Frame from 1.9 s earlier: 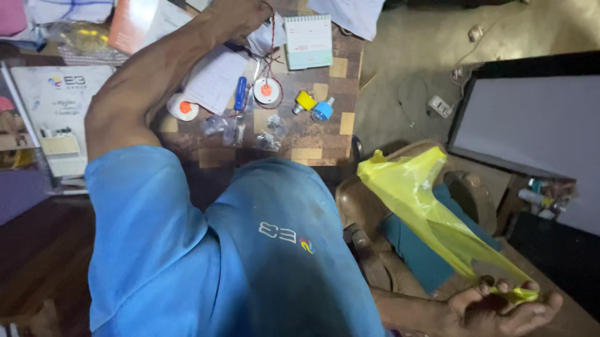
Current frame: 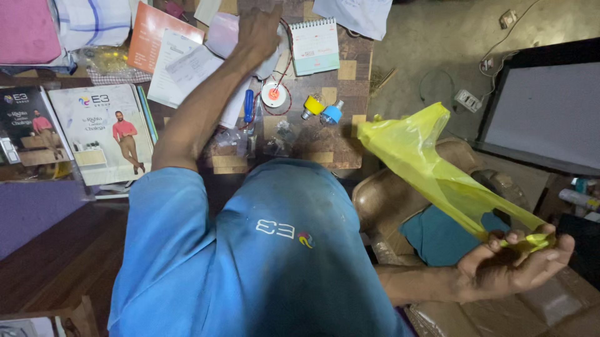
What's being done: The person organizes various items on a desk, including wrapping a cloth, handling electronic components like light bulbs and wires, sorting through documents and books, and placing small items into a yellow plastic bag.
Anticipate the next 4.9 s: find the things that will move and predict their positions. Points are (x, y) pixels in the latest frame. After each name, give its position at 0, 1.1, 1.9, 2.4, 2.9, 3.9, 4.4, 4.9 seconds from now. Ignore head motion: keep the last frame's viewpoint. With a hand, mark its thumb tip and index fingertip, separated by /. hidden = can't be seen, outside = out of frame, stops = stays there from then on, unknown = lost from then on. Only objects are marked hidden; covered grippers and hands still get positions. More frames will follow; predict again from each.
yellow plastic bag: (427, 164) (468, 193) (336, 171) (336, 186) (334, 196) (314, 169) (314, 151) (350, 166)
folded white and pink cloth: (230, 37) (275, 164) (409, 259) (382, 246) (325, 223) (36, 87) (18, 67) outside
left hand: (288, 26)/outside (343, 275)/(336, 254) (396, 305)/(420, 303) (379, 281)/(385, 240) (325, 227)/(320, 197) outside/(22, 68) unknown
right hand: (534, 256)/(557, 240) (507, 204)/(517, 174) (419, 230)/(400, 207) (404, 228)/(378, 212) (386, 249)/(350, 225) (422, 204)/(394, 190) (411, 198)/(385, 182) (475, 268)/(449, 245)

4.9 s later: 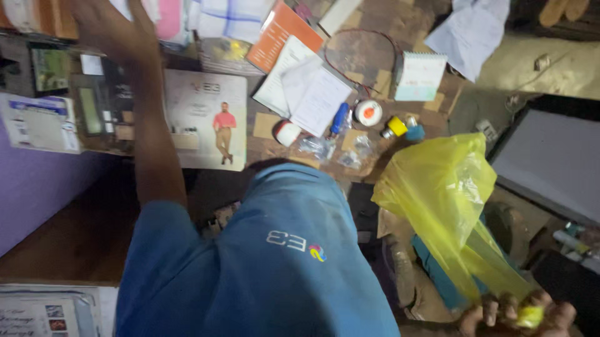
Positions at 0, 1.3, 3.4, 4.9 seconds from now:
yellow plastic bag: (442, 197) (417, 227) (437, 214) (427, 222)
yellow rotary switch: (396, 127) hidden (401, 207) (432, 239)
blue rotary switch: (415, 132) hidden (432, 184) (444, 231)
small clear packets of parts: (317, 148) hidden hidden (356, 152)
left hand: outside (422, 243)/(420, 239) (412, 205)/(422, 171) (352, 154)/(353, 141)
right hand: (565, 313)/(542, 290) (489, 335)/(503, 281) (460, 253)/(484, 229) (481, 282)/(511, 247)

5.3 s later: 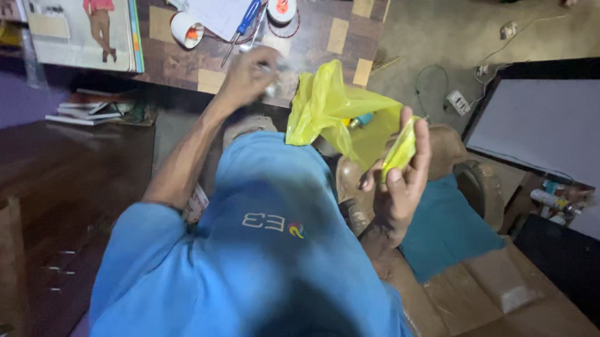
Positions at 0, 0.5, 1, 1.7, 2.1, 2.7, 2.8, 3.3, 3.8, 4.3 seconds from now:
yellow plastic bag: (345, 114) (364, 121) (344, 109) (348, 114) (332, 107) (340, 101) (357, 106) (341, 103) (358, 109) (362, 104)
yellow rotary switch: (347, 122) hidden hidden hidden (326, 120) hidden hidden hidden hidden hidden
blue rotary switch: (364, 119) (355, 125) (356, 117) (349, 124) (346, 118) hidden hidden hidden hidden (361, 119)
white and red bulb holder with wire: (282, 7) (282, 7) (287, 8) (339, 128) hidden hidden hidden hidden hidden hidden
twisted red and black wire: (284, 33) (284, 33) (282, 34) (280, 35) (270, 39) (295, 82) (298, 82) (292, 60) (287, 62) (307, 110)
small clear packets of parts: (274, 77) (330, 96) hidden hidden hidden hidden hidden hidden hidden hidden
left hand: (280, 79)/(282, 72) (342, 103)/(346, 92) (286, 12)/outside (325, 161)/(343, 154) (202, 30)/outside (363, 138)/(375, 123) (347, 145)/(356, 129) (362, 156)/(369, 155) (325, 153)/(342, 133) (310, 85)/(321, 76)
right hand: (394, 167)/(424, 119) (424, 171)/(449, 128) (405, 164)/(424, 119) (418, 170)/(436, 122) (413, 163)/(430, 113) (428, 165)/(444, 118) (440, 168)/(455, 123) (405, 163)/(424, 111) (430, 162)/(441, 110) (445, 156)/(460, 95)

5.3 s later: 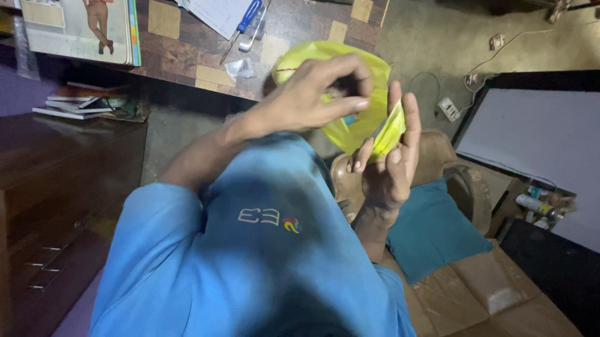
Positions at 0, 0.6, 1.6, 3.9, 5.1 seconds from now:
yellow plastic bag: (352, 98) (352, 104) (353, 103) (329, 113) (344, 167)
yellow rotary switch: hidden hidden (334, 110) hidden (320, 173)
blue rotary switch: (350, 120) (346, 119) (356, 118) hidden (341, 185)
white and orange bulb holder: hidden (346, 92) (396, 117) hidden (346, 236)
twisted red and black wire: (305, 75) (345, 131) (274, 91) hidden (340, 159)
left hand: (357, 107)/(356, 94) (320, 95)/(305, 62) (251, 88)/(252, 84) (391, 28)/outside (253, 200)/(261, 185)
right hand: (396, 151)/(410, 100) (426, 162)/(448, 115) (436, 145)/(457, 101) (394, 189)/(411, 180) (438, 236)/(453, 194)

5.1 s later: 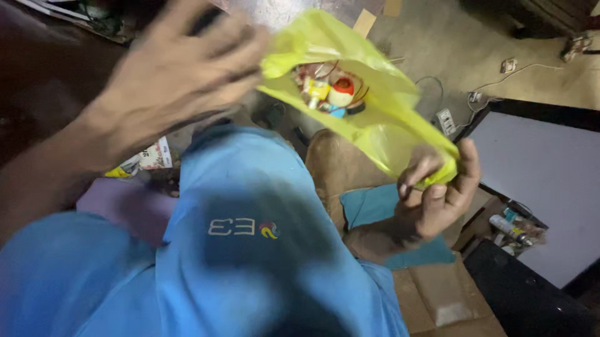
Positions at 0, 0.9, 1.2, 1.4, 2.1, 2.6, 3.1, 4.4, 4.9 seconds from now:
yellow plastic bag: (347, 89) (235, 128) (204, 127) (193, 115) (185, 115) (182, 113) (193, 93) (202, 72) (195, 100)
left hand: (227, 90)/(242, 72) (262, 153)/(267, 142) (248, 124)/(241, 120) (252, 146)/(245, 140) (239, 122)/(236, 116) (175, 110)/(169, 104) (149, 79)/(154, 78) (171, 89)/(165, 74) (202, 135)/(193, 124)
right hand: (438, 187)/(466, 144) (295, 130)/(307, 116) (268, 110)/(266, 110) (266, 100)/(261, 106) (246, 96)/(247, 95) (236, 105)/(235, 119) (217, 112)/(221, 98) (183, 86)/(184, 84) (206, 111)/(212, 121)

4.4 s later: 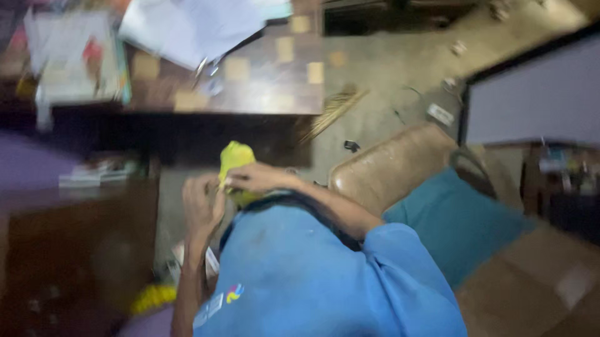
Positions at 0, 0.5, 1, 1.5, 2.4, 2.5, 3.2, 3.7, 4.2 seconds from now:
yellow plastic bag: (237, 167) (239, 191) (257, 180) (253, 112) (269, 45) (269, 45) (269, 45) (269, 45) hidden
crumpled white paper sheet: (211, 23) hidden hidden hidden outside outside (279, 29) (248, 44) (266, 35)
left hand: (221, 189)/(214, 179) (255, 213)/(245, 208) (231, 210)/(222, 212) (299, 123)/(297, 110) (207, 18)/(201, 2) (248, 55)/(250, 43) (235, 37)/(234, 32) (203, 20)/(209, 20) (229, 10)/outside
right hand: (228, 184)/(227, 184) (249, 197)/(256, 203) (274, 184)/(275, 175) (284, 128)/(277, 106) (312, 52)/(320, 34) (326, 39)/(318, 40) (311, 43)/(311, 32) outside (277, 26)/(279, 16)

